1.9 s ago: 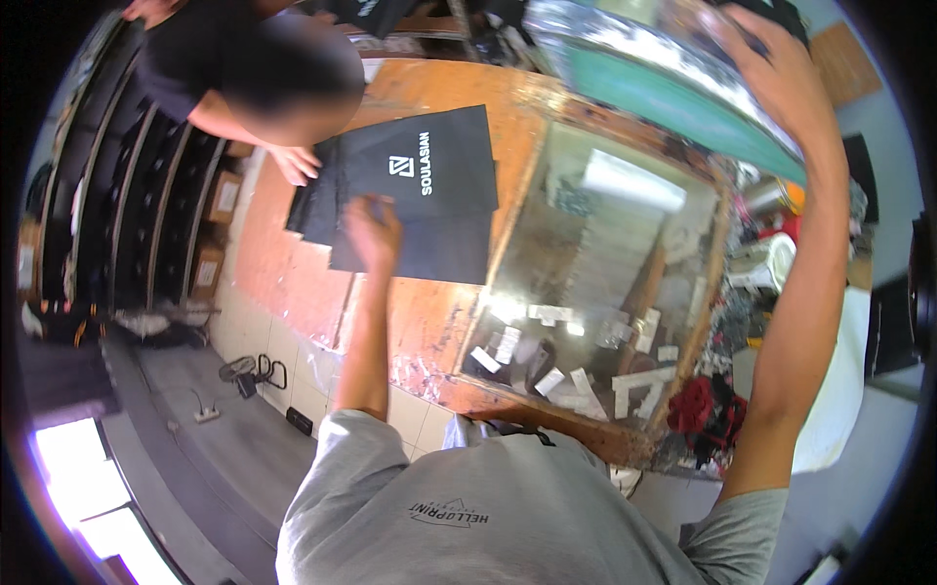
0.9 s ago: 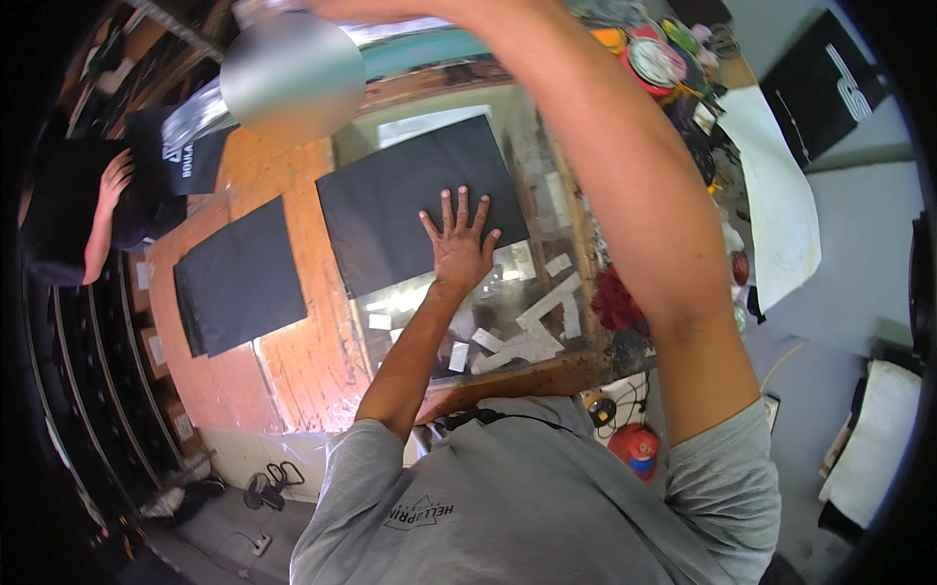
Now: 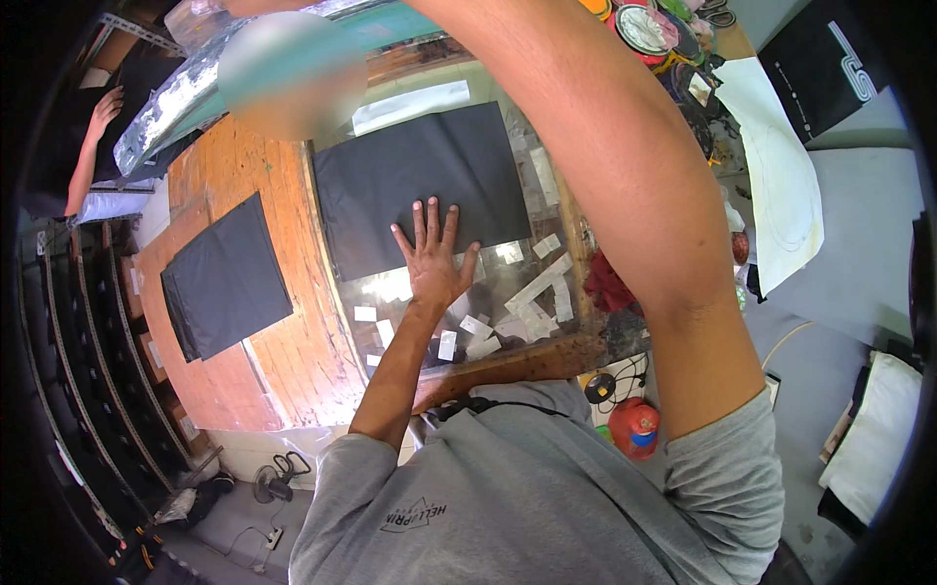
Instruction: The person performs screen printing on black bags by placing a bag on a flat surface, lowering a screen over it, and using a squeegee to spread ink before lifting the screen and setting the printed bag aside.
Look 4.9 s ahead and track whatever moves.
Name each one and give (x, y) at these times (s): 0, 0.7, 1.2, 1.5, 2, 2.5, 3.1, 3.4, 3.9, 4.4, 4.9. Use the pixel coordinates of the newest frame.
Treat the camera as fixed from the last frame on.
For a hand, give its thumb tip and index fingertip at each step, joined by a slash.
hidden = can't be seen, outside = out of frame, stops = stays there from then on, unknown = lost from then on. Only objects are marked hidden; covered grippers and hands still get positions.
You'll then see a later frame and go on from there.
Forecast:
green screen printing frame: (344, 37) (392, 159) (413, 166) (418, 167) (409, 167) (391, 165) (291, 45) (299, 37) (297, 43) (303, 56) (291, 52)
wooden squeegee: (198, 20) (354, 209) (438, 247) (415, 153) (409, 90) (410, 254) hidden hidden hidden hidden (192, 18)
black bag: (422, 187) hidden hidden hidden hidden hidden (382, 192) (254, 214) (145, 281) stops
black bag: (230, 278) (230, 278) (230, 278) (230, 278) (230, 278) (230, 278) (230, 278) (230, 278) (289, 274) (339, 241) (420, 184)
left hand: (474, 244)/(452, 207) (390, 293)/(369, 256) (402, 285)/(415, 285) (406, 288)/(419, 289) (410, 292)/(416, 297) (384, 289)/(386, 281) (334, 205)/(326, 214) (231, 246)/(223, 252) (383, 299)/(358, 286) (420, 235)/(396, 211) (483, 222)/(458, 182)
right hand: outside (350, 194)/(344, 142) (446, 245)/(409, 222) (424, 153)/(385, 133) (424, 93)/(387, 74) (402, 265)/(370, 222) (236, 0)/outside outside outside outside outside

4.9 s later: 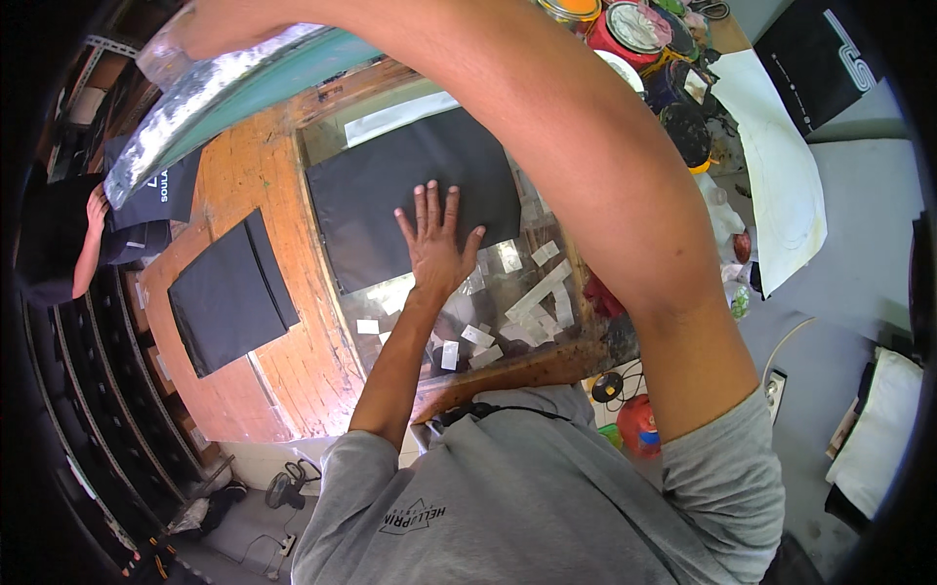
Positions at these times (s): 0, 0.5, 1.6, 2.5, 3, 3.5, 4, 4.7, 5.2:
green screen printing frame: (271, 80) (248, 81) (403, 184) (411, 177) (407, 179) (361, 182) (271, 70) (273, 75) (266, 94)
wooden squeegee: (168, 56) (169, 57) (412, 254) (393, 111) (397, 165) (356, 219) hidden hidden hidden
black bag: (414, 197) hidden hidden hidden hidden hidden (417, 201) (213, 263) (213, 263)
black bag: (231, 292) (231, 292) (231, 292) (231, 292) (231, 292) (231, 292) (231, 292) (276, 306) (302, 300)
right hand: (190, 21)/(248, 5) (186, 24)/(247, 4) (416, 253)/(373, 222) (404, 111)/(368, 97) (412, 166)/(367, 153) (327, 250)/(316, 176) outside outside (215, 26)/outside

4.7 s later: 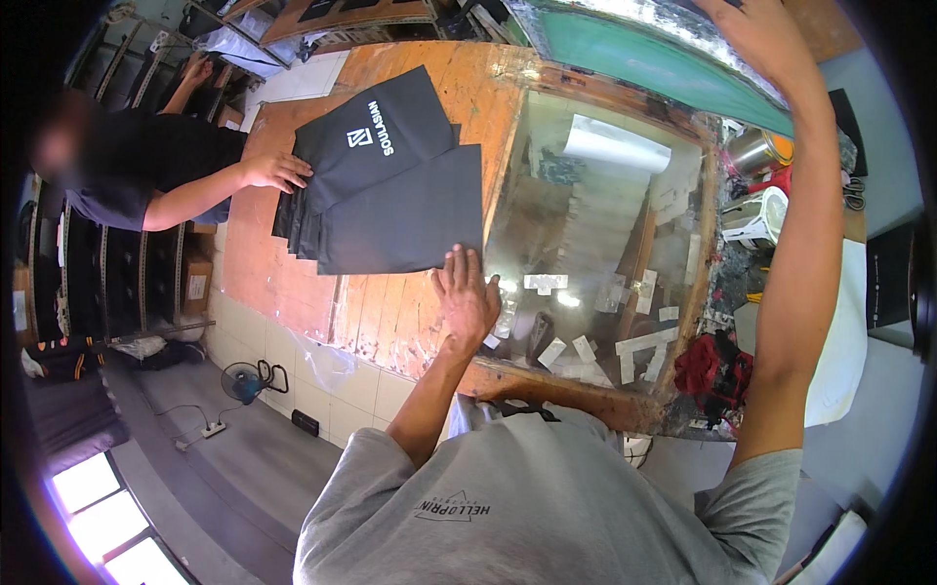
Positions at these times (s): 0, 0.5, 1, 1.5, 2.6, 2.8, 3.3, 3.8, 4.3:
green screen printing frame: (659, 58) (656, 67) (671, 66) (686, 71) (672, 74) (660, 70) (659, 74) (627, 192) (603, 199)
wooden squeegee: hidden hidden outside outside hidden hidden outside (607, 251) (597, 245)
black bag: (406, 216) (446, 228) (495, 220) (549, 203) (594, 212) (602, 214) (599, 212) hidden hidden
left hand: (485, 276)/(465, 250) (523, 253)/(516, 239) (612, 234)/(600, 194) (599, 243)/(587, 200) unknown
right hand: outside (685, 3)/(700, 9) outside/(690, 3) outside outside/(697, 10) outside/(687, 5) outside/(681, 12) (606, 250)/(603, 206) (602, 247)/(588, 212)

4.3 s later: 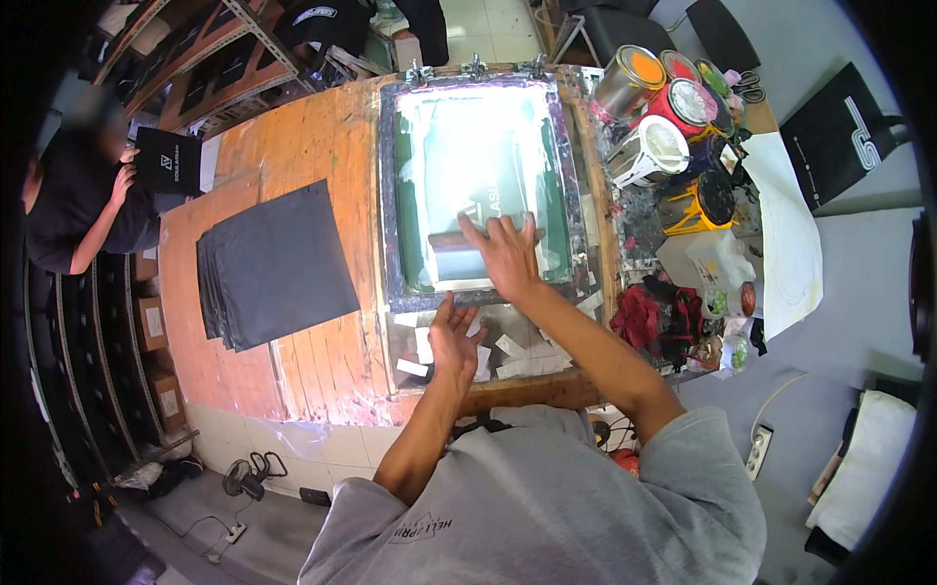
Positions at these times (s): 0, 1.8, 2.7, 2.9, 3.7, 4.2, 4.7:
green screen printing frame: (477, 193) (468, 134) (440, 61) (439, 67) (425, 68) (434, 58) (451, 60)
wooden squeegee: (485, 240) (458, 129) outside outside (431, 2) outside outside
black bag: hidden (481, 227) (291, 220) (188, 153) (188, 153) (188, 153) hidden
black bag: (286, 265) (286, 265) (286, 265) (286, 265) (379, 258) (474, 208) (478, 210)
left hand: (445, 293)/(449, 304) (408, 216)/(416, 214) (213, 273)/(206, 279) (294, 289)/(270, 281) (441, 262)/(412, 241) (525, 235)/(512, 196) (517, 266)/(499, 226)
right hand: (491, 239)/(463, 212) (442, 147)/(461, 87) outside outside outside outside outside

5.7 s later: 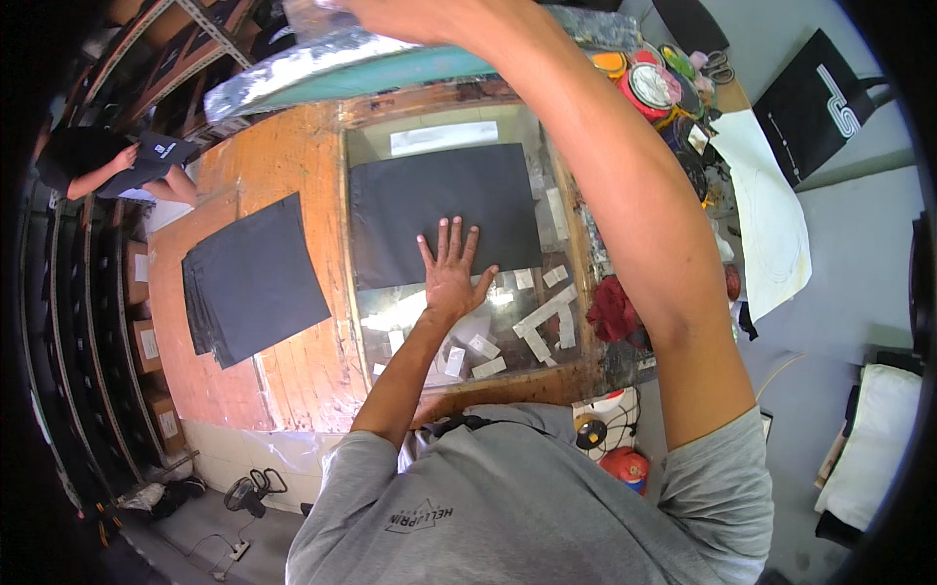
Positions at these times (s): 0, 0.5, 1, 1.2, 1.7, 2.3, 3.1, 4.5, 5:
green screen printing frame: (395, 66) (447, 191) (446, 194) (445, 192) (445, 192) (434, 181) (404, 68) (365, 79) (384, 53)
wooden squeegee: (325, 18) (454, 255) (449, 242) (444, 176) (471, 85) (446, 257) (376, 31) (359, 20) outside
black bag: (445, 215) hidden hidden hidden hidden hidden (435, 214) (177, 141) (177, 141)
black bag: (263, 278) (263, 278) (263, 278) (263, 278) (263, 278) (263, 278) (263, 278) (369, 250) (441, 213)
left hand: (493, 267)/(472, 227) (403, 302)/(421, 295) (419, 300)/(424, 305) (420, 304)/(426, 307) (419, 308)/(427, 315) (409, 293)/(412, 294) (353, 227)/(347, 228) (428, 257)/(401, 229) (502, 248)/(486, 210)
right hand: outside (455, 254)/(430, 223) (457, 243)/(427, 216) (451, 176)/(421, 153) (471, 101)/(443, 77) (450, 268)/(426, 226) (368, 32)/(400, 8) (366, 8)/outside outside

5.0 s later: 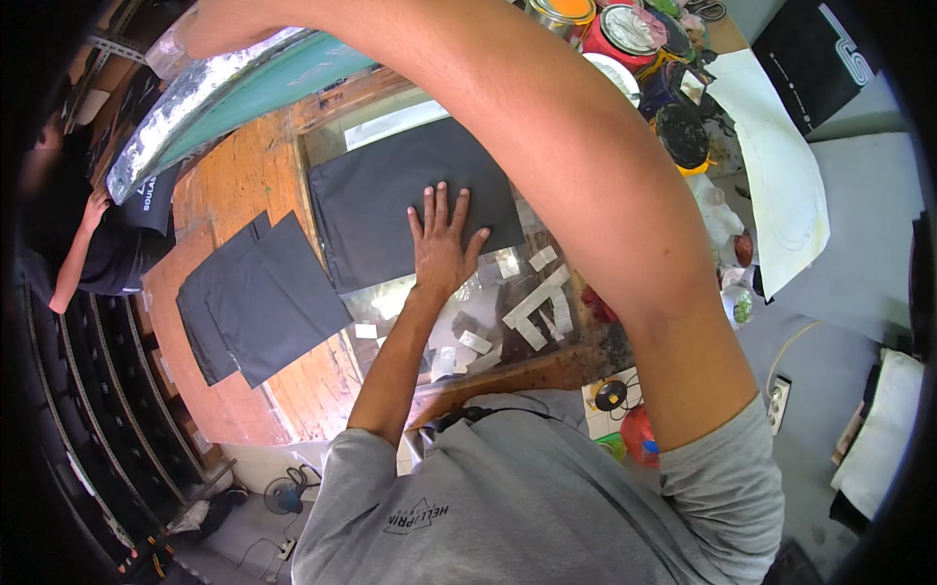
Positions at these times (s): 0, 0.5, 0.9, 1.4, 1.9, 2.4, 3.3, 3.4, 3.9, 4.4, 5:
green screen printing frame: (263, 80) (270, 94) (278, 103) (408, 184) (410, 183) (405, 185) (285, 185) (280, 165) (247, 98) (283, 90) (287, 103)
wooden squeegee: (173, 51) (174, 58) (215, 72) (429, 251) (410, 192) (390, 106) (282, 153) (261, 119) (225, 37) (250, 25) (172, 100)
black bag: (416, 202) (416, 207) (414, 206) hidden hidden hidden (416, 224) (423, 203) (303, 253) (227, 290) (227, 290)
black bag: (275, 300) (275, 300) (275, 300) (275, 300) (275, 300) (275, 300) (275, 300) (275, 300) (275, 300) (285, 303) (390, 205)
left hand: (483, 233)/(460, 193) (474, 256)/(448, 221) (466, 253)/(439, 219) (391, 300)/(407, 298) (402, 307)/(413, 299) (407, 309)/(412, 315) (323, 224)/(331, 223) (341, 221)/(328, 231) (242, 296)/(240, 304) (345, 297)/(332, 297) (458, 226)/(436, 190)
right hand: (189, 28)/outside (188, 38)/(263, 5) (218, 62)/(273, 39) (440, 254)/(401, 228) (422, 189)/(380, 170) (401, 107)/(366, 92) (276, 166)/(289, 100) (251, 127)/(272, 65) (203, 33)/outside (232, 31)/outside (222, 41)/(267, 16)

